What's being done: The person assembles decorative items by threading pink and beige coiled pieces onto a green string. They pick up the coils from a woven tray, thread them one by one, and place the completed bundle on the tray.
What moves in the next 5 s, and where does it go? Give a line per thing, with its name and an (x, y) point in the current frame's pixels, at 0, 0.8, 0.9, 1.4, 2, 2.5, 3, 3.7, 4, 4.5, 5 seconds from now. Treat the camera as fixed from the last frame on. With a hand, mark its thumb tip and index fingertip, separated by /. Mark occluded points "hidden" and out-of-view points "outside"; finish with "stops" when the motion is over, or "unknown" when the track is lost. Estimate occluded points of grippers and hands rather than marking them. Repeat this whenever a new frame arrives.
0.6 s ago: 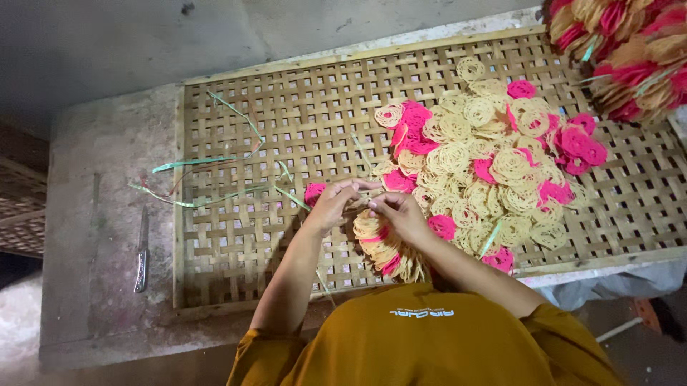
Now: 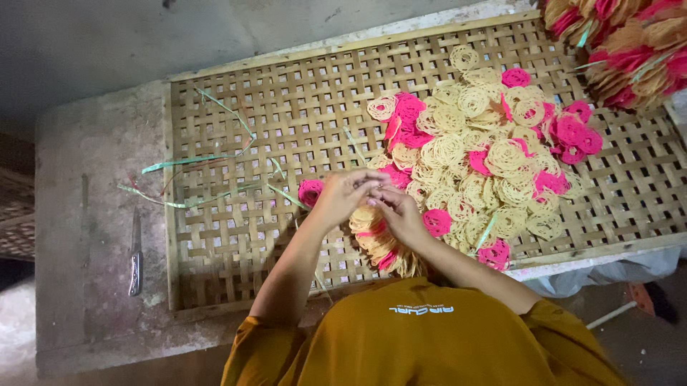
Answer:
beige coiled piece: hidden (381, 131) (374, 147) (373, 165) (371, 196) (369, 205) hidden hidden hidden hidden hidden
pink coiled piece: (400, 130) (400, 130) (400, 130) (400, 130) (400, 130) (393, 130) (387, 132) (373, 171) (378, 179) (359, 173) (359, 181)
left hand: (375, 184)/(388, 175) (376, 120)/(380, 117) (370, 135)/(374, 133) (360, 172)/(360, 167) (361, 192)/(368, 187) (393, 152)/(396, 135) (376, 128)/(383, 116) (359, 175)/(368, 163) (372, 193)/(381, 177) (355, 185)/(358, 175) (354, 195)/(357, 180)
right hand: (371, 203)/(365, 199) (381, 194)/(373, 195) (379, 187)/(372, 189) (373, 186)/(367, 189) (375, 197)/(365, 187) (379, 202)/(372, 202) (389, 188)/(381, 194) (380, 182)/(374, 190) (385, 187)/(378, 190) (382, 192)/(376, 199) (380, 192)/(374, 198)

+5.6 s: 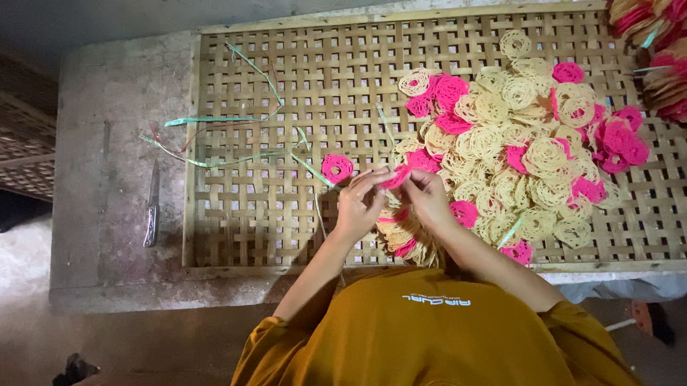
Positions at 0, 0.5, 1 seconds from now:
pink coiled piece: (395, 177) (384, 194) (383, 195)
left hand: (382, 189)/(389, 173) (390, 173)/(393, 170) (337, 169)/(343, 147)
right hand: (400, 178)/(394, 184) (402, 175)/(399, 164) (392, 185)/(386, 184)

